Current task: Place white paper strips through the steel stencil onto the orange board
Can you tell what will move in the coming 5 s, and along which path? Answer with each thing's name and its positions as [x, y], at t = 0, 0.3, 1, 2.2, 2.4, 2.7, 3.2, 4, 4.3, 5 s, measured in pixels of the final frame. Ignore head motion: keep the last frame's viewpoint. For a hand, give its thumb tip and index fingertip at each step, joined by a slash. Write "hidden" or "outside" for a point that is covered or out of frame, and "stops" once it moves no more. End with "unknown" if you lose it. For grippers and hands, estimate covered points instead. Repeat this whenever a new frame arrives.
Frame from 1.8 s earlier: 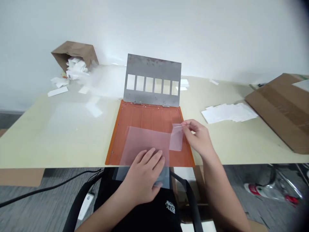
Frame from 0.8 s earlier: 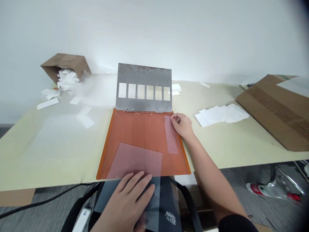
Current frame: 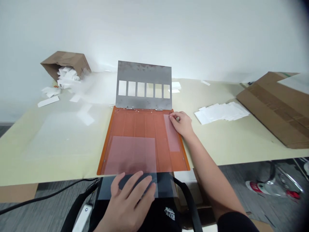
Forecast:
clear backing sheet with frosted strips: [130, 166] [130, 167] [131, 167] [128, 163] [128, 163] [128, 162] [129, 162] [131, 179] [133, 186] [135, 184]
frosted film strip: [172, 133] [172, 133] [166, 135] stops
frosted film strip: hidden hidden hidden hidden hidden hidden [150, 175] [160, 137] [162, 133] [162, 133]
left hand: [148, 193]/[154, 189] [154, 208]/[158, 208] [165, 200]/[163, 197] [150, 192]/[154, 197] [150, 191]/[156, 194] [131, 187]/[146, 189] [136, 186]/[146, 203] [144, 215]/[152, 229] outside outside/[160, 210]
right hand: [172, 117]/[169, 117] [172, 117]/[170, 118] [162, 166]/[154, 166] [153, 186]/[149, 188] [153, 185]/[150, 188] [151, 188]/[149, 194] [153, 180]/[149, 183] [164, 120]/[165, 124] [164, 115]/[164, 117] [161, 117]/[161, 118]

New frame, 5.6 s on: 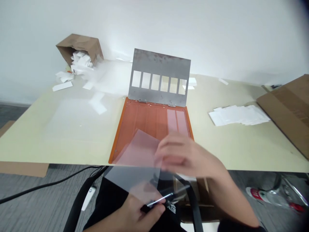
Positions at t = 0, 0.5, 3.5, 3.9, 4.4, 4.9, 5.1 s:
clear backing sheet with frosted strips: [140, 168] [136, 161] hidden [31, 58] [123, 7] [133, 95] [124, 92]
frosted film strip: hidden hidden [159, 130] [160, 129] [161, 129] [155, 112] [155, 112]
left hand: [160, 206]/[164, 203] [150, 194]/[144, 211] unknown
right hand: [162, 164]/[157, 160] [147, 190]/[146, 193] [161, 109]/[161, 110] [161, 109]/[161, 111] [163, 112]/[162, 112] [165, 96]/[161, 94] [130, 105]/[128, 101]

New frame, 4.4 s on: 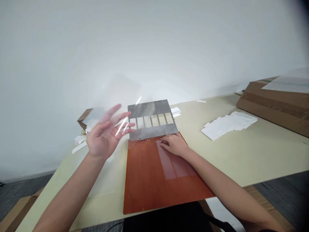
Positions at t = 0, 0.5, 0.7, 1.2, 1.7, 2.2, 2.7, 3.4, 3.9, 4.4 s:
clear backing sheet with frosted strips: [118, 110] [134, 138] [127, 138] [129, 133] [128, 133] [132, 130] [137, 130] [136, 132] stops
frosted film strip: [166, 160] [151, 148] stops
left hand: [112, 121]/[120, 106] [124, 142]/[130, 134] [122, 141]/[131, 138] [124, 144]/[127, 140] [121, 142]/[128, 133] [121, 146]/[128, 136] [122, 148]/[131, 139] stops
right hand: [163, 143]/[162, 144] [156, 132]/[153, 132] [133, 147]/[131, 145] [122, 147]/[124, 151] [126, 145]/[124, 152] [127, 150]/[127, 156] [125, 158]/[127, 158] [126, 155]/[127, 157] [126, 155]/[128, 158] [126, 156]/[126, 160]

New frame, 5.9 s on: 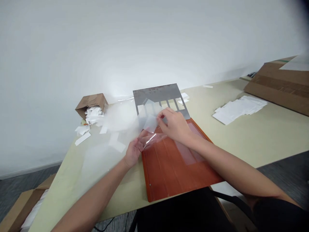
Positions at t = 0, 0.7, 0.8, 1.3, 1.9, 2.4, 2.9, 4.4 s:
clear backing sheet with frosted strips: [149, 129] [155, 161] [152, 161] [141, 164] [138, 152] [143, 127] [148, 129] [155, 130]
frosted film strip: [152, 121] [161, 138] [161, 138] [162, 144] [170, 149] [172, 149] [173, 149] hidden
left hand: [139, 137]/[150, 130] [135, 142]/[146, 147] [135, 142]/[145, 147] [134, 143]/[137, 151] [129, 133]/[132, 135] [126, 132]/[133, 127] [129, 138]/[138, 125] unknown
right hand: [159, 118]/[159, 121] [168, 128]/[167, 130] [168, 128]/[167, 131] [170, 128]/[169, 131] [169, 128]/[168, 129] [168, 127]/[169, 128] [167, 127]/[170, 129] [150, 145]/[146, 147]

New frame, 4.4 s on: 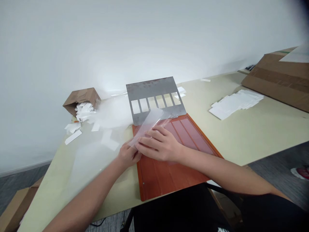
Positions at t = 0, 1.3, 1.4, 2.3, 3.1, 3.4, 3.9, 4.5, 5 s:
clear backing sheet with frosted strips: [147, 128] [149, 129] [150, 132] [162, 152] [130, 124] [124, 123] [100, 116] [107, 117] [114, 115]
frosted film strip: hidden [151, 125] [154, 125] [161, 132] [148, 129] [146, 130] [146, 136] [145, 139] [151, 144]
right hand: [142, 144]/[138, 147] [150, 139]/[147, 143] [154, 132]/[150, 136] [158, 120]/[158, 127] [154, 126]/[154, 128] [154, 127]/[155, 129] [154, 128]/[155, 129] [150, 134]/[153, 133] [154, 146]/[151, 133]

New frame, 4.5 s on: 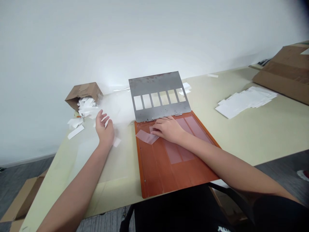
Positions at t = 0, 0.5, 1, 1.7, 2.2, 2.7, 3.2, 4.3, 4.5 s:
clear backing sheet with frosted strips: [109, 113] [115, 111] stops
frosted film strip: [147, 136] [153, 141] [157, 141] [159, 147] stops
clear backing sheet with frosted strips: [86, 155] [86, 155] [86, 155] [86, 155] [86, 155] [86, 155] [94, 161] [36, 170] [68, 157]
left hand: [110, 120]/[101, 111] [118, 123]/[118, 118] [124, 125]/[126, 125] [124, 125]/[125, 118] [122, 146]/[111, 127] [123, 156]/[114, 136] [122, 152]/[117, 138] outside/[13, 141] [69, 136]/[59, 126]
right hand: [153, 131]/[155, 131] [156, 144]/[153, 130] [157, 155]/[152, 129] [156, 154]/[152, 127] [156, 156]/[152, 129] [155, 153]/[151, 129] [155, 150]/[152, 130] [157, 143]/[152, 130] [156, 143]/[151, 131]

